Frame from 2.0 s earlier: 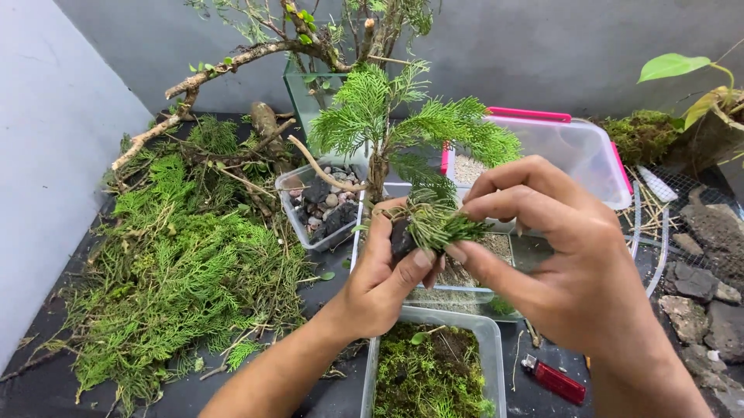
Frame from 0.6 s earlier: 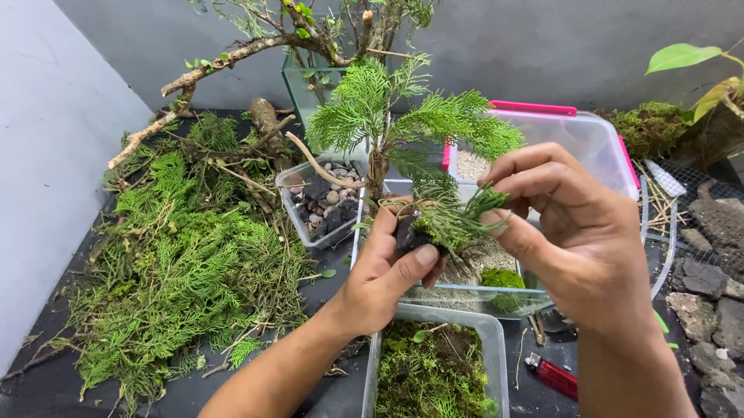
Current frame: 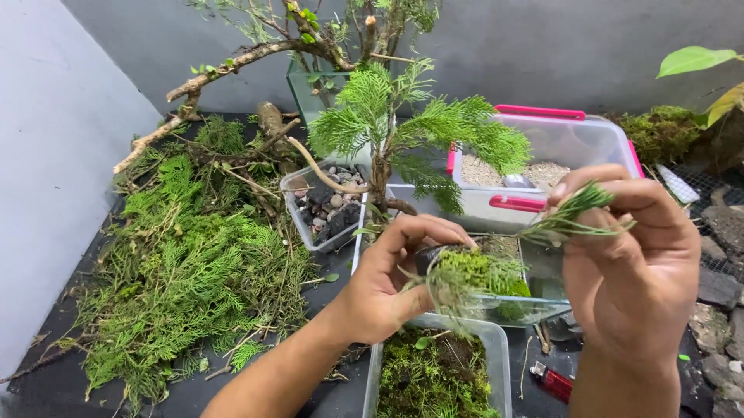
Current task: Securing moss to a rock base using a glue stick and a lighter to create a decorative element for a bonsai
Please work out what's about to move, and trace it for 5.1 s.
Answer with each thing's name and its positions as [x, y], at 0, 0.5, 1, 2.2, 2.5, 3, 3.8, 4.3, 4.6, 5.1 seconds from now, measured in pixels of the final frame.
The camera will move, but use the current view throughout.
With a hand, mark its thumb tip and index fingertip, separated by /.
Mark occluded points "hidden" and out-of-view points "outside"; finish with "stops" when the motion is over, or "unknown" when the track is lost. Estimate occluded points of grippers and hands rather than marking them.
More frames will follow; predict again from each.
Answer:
dark rock topped with moss and sprigs: [448, 267] [460, 284] [459, 284] [462, 276] [467, 275] [467, 271] [446, 272] [417, 237] [421, 239] [449, 247]
small green conifer sprig: [572, 214] [529, 266] [521, 275] [520, 274] [529, 278] [527, 288] [561, 253] [572, 221] [555, 221] [609, 231]
left hand: [450, 288]/[452, 241] [451, 296]/[457, 261] [451, 295]/[452, 256] [457, 287]/[461, 264] [458, 288]/[447, 268] [461, 283]/[474, 267] [451, 291]/[437, 259] [406, 255]/[405, 214] [393, 236]/[408, 216] [454, 278]/[433, 210]
right hand: [595, 227]/[597, 202] [541, 270]/[548, 246] [534, 277]/[534, 253] [521, 282]/[521, 260] [530, 281]/[530, 267] [541, 289]/[529, 276] [558, 257]/[563, 246] [570, 228]/[574, 219] [553, 229]/[559, 218] [606, 234]/[610, 228]

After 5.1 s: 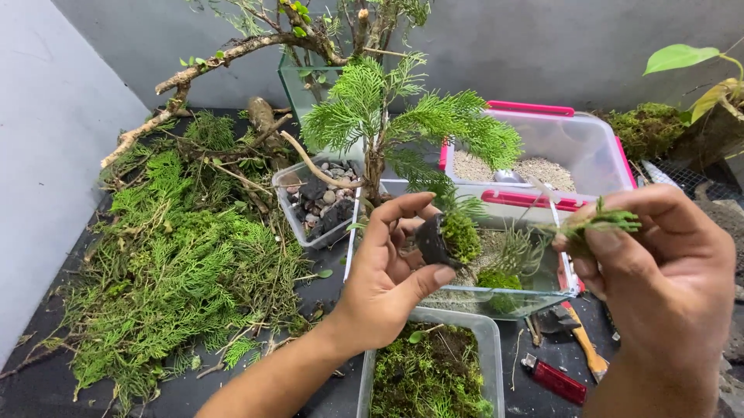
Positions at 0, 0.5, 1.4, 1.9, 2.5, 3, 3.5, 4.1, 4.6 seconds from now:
dark rock topped with moss and sprigs: [443, 240] [447, 251] [449, 256] [447, 256] [448, 256] [447, 259] [441, 249] [440, 243] [407, 207]
small green conifer sprig: [599, 223] [493, 278] [551, 297] [503, 264] [499, 265] [490, 257] [471, 238] [589, 272] [394, 374]
left hand: [448, 271]/[427, 203] [464, 283]/[442, 202] [472, 289]/[445, 234] [471, 286]/[444, 234] [459, 277]/[444, 238] [460, 282]/[447, 243] [438, 268]/[421, 248] [445, 266]/[431, 228] [412, 235]/[388, 192]
right hand: [596, 226]/[599, 220] [504, 285]/[507, 263] [551, 303]/[548, 283] [507, 270]/[515, 252] [502, 270]/[513, 252] [484, 266]/[496, 241] [540, 254]/[550, 214] [610, 262]/[625, 256] [479, 316]/[465, 282]

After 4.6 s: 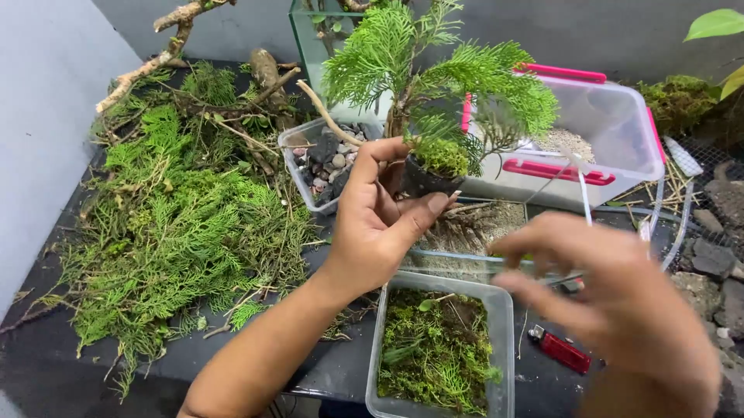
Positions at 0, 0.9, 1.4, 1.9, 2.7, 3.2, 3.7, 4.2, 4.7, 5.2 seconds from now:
dark rock topped with moss and sprigs: [435, 171] [468, 190] [463, 194] [447, 170] [479, 196] [455, 172] [455, 175] [455, 176] [420, 152] [420, 154]
small green conifer sprig: [401, 352] [401, 352] [401, 352] [401, 352] [401, 352] [401, 352] [396, 343] [416, 352] [411, 381] [411, 381]
left hand: [439, 202]/[414, 154] [458, 214]/[443, 165] [452, 218]/[444, 161] [431, 195]/[417, 143] [467, 229]/[450, 160] [445, 210]/[408, 135] [442, 208]/[406, 135] [443, 208]/[407, 134] [406, 187]/[362, 118] [408, 190]/[366, 117]
right hand: [502, 288]/[489, 253] [476, 229]/[492, 197] [479, 234]/[496, 197] [521, 215]/[527, 182] [494, 238]/[504, 189] [455, 323]/[459, 307] [421, 337]/[423, 337] [439, 360]/[450, 354] [467, 408]/[464, 382] [460, 321]/[470, 322]

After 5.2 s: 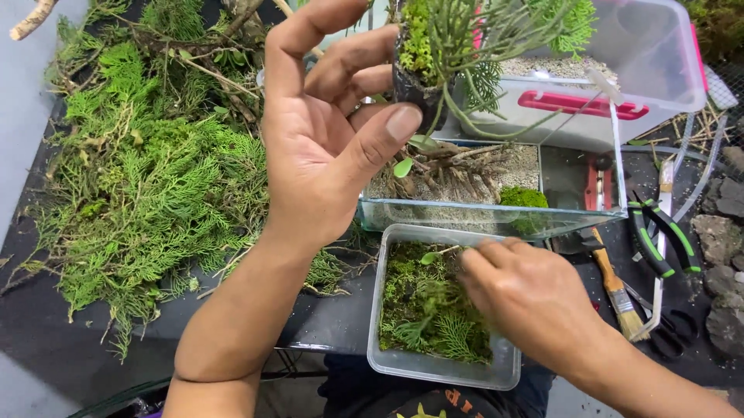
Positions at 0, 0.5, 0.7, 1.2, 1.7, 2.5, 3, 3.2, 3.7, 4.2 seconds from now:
dark rock topped with moss and sprigs: [423, 67] [401, 53] [389, 48] [370, 38] outside outside outside outside outside outside
flat fan-shaped cypress sprig: [323, 272] [323, 272] [323, 272] [306, 271] [339, 227] [324, 162] [244, 173] [272, 170] [247, 259] [280, 185]
left hand: [407, 118]/[350, 18] [383, 105]/[310, 3] [371, 98]/[295, 9] [355, 92]/outside [256, 44]/outside [277, 39]/outside [169, 11]/outside [113, 11]/outside [105, 3]/outside outside
right hand: [464, 272]/[475, 272] [484, 342]/[489, 355] [426, 328]/[452, 317] [350, 277]/[350, 284] [370, 271]/[376, 273] [350, 233]/[369, 242] [313, 232]/[339, 235] [326, 226]/[358, 236] [312, 291]/[328, 291] [319, 236]/[347, 245]

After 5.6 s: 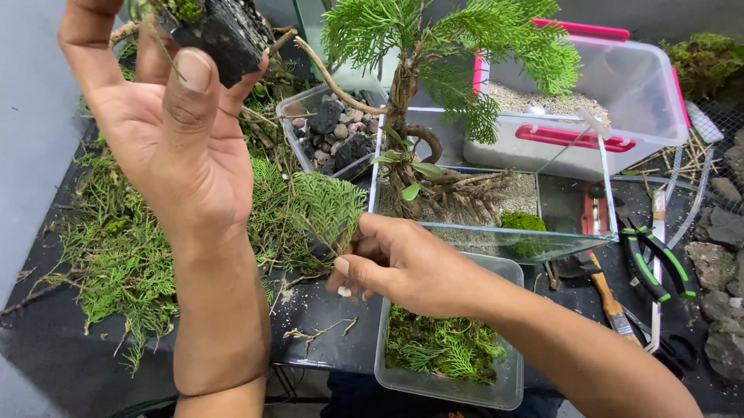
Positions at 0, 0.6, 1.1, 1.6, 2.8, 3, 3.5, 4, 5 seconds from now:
dark rock topped with moss and sprigs: [221, 35] [227, 36] [222, 35] [225, 35] [335, 64] [399, 92] [475, 181] [504, 201] [487, 188]
flat fan-shaped cypress sprig: [329, 211] [319, 226] [319, 240] [313, 235] [510, 214] [676, 205] [662, 138] [606, 143] [688, 170]
left hand: [199, 68]/outside [204, 63]/outside [199, 65]/outside [201, 66]/outside [338, 98]/[245, 10] [397, 138]/[316, 38] [444, 190]/[439, 131] [476, 212]/[478, 158] [459, 196]/[464, 143]
right hand: [337, 263]/[352, 271] [336, 272]/[351, 280] [333, 290]/[348, 291] [323, 283]/[340, 288] [465, 280]/[460, 267] [559, 269]/[554, 251] [575, 204]/[569, 181] [545, 211]/[564, 181] [590, 219]/[586, 213]

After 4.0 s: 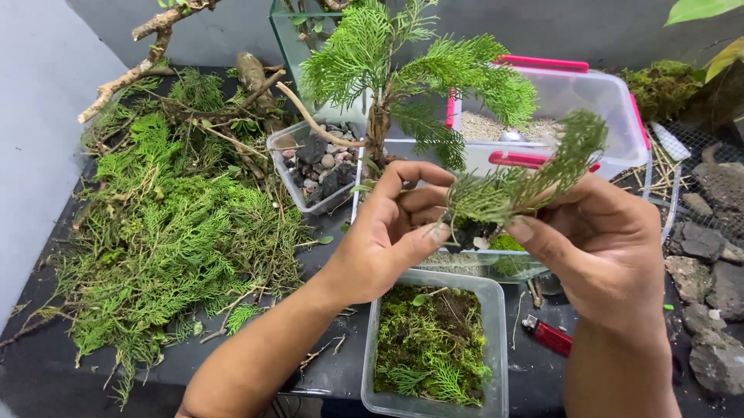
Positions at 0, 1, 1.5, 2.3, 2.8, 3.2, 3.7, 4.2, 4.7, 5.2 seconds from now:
dark rock topped with moss and sprigs: [471, 223] [455, 211] [454, 241] [447, 237] [428, 223] [402, 203] [434, 232] [444, 242] [475, 241] [471, 230]
flat fan-shaped cypress sprig: [560, 168] [622, 192] [554, 160] [558, 124] [549, 111] [497, 78] [542, 121] [563, 141] [598, 167] [568, 158]
left hand: [445, 234]/[446, 185] [429, 220]/[434, 171] [426, 240]/[450, 177] [415, 248]/[433, 169] [395, 239]/[413, 159] [367, 214]/[393, 141] [403, 240]/[432, 165] [415, 246]/[434, 176] [445, 249]/[451, 189] [454, 247]/[452, 210]
right hand: [512, 231]/[527, 203] [546, 238]/[542, 232] [517, 217]/[507, 182] [496, 242]/[495, 240] [541, 220]/[543, 219] [712, 234]/[685, 262] [566, 262]/[542, 235] [522, 207]/[522, 202] [538, 234]/[540, 213] [516, 224]/[526, 211]

